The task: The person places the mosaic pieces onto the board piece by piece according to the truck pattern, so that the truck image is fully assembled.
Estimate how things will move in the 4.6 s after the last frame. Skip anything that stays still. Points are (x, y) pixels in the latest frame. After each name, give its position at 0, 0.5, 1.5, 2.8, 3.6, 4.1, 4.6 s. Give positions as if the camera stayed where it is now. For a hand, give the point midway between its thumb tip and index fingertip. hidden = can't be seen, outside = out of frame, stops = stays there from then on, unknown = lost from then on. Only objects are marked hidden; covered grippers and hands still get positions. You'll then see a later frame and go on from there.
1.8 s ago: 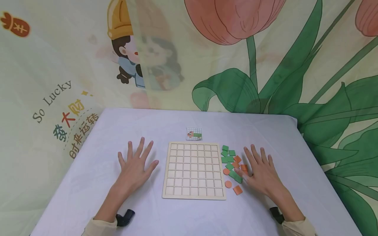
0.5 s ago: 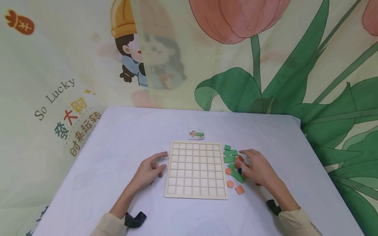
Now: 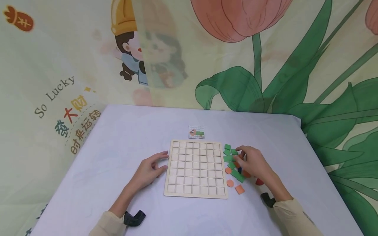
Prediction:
green square tile: (228, 147) (228, 147) (228, 147) (228, 147) (226, 149) (223, 157) (221, 162)
right hand: (234, 155) (232, 152) (230, 149) (230, 148) (228, 151) (225, 160) (223, 165)

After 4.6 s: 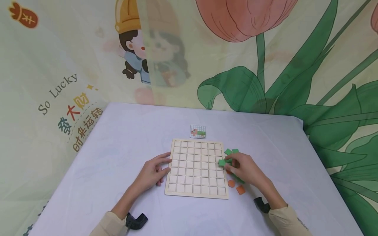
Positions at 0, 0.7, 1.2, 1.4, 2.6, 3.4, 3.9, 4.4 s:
right hand: (224, 165) (222, 168) (222, 169) (222, 169) (227, 159) (237, 153) stops

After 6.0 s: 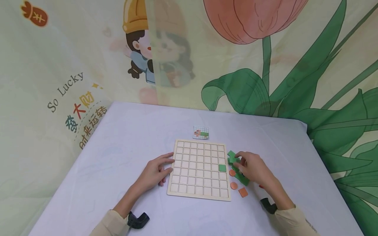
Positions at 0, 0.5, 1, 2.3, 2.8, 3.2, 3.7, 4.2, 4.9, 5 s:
green square tile: (233, 160) (229, 167) (225, 172) (223, 175) stops
right hand: (234, 163) (230, 171) (227, 176) (225, 178) (224, 179) (225, 179) (232, 177) (239, 180) stops

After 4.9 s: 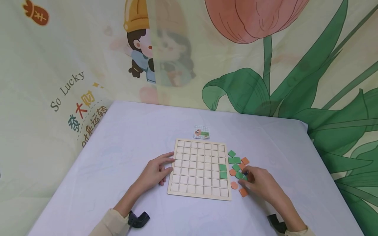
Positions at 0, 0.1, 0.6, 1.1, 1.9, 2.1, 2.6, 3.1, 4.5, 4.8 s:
green square tile: (240, 175) (240, 175) (240, 175) (240, 175) (228, 174) (226, 174) (220, 174) (216, 174) stops
right hand: (240, 180) (240, 181) (241, 181) (241, 179) (230, 177) (227, 178) (220, 178) (217, 177) (219, 178) (226, 179)

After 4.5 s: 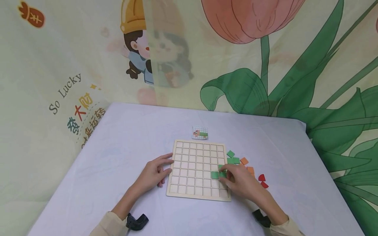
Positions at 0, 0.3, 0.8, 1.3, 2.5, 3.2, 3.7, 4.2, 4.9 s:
green square tile: hidden hidden (245, 181) (245, 181) (244, 181) (244, 179) (237, 177) (225, 173) (217, 168)
right hand: (219, 178) (225, 180) (237, 182) (245, 185) (245, 186) (245, 183) (239, 180) (227, 177) (219, 171)

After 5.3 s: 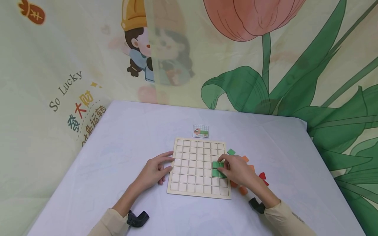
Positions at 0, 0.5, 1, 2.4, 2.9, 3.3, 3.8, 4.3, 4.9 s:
right hand: (217, 167) (216, 167) (217, 167) (234, 156) (233, 154) (233, 153) (234, 153) (235, 152) (229, 154)

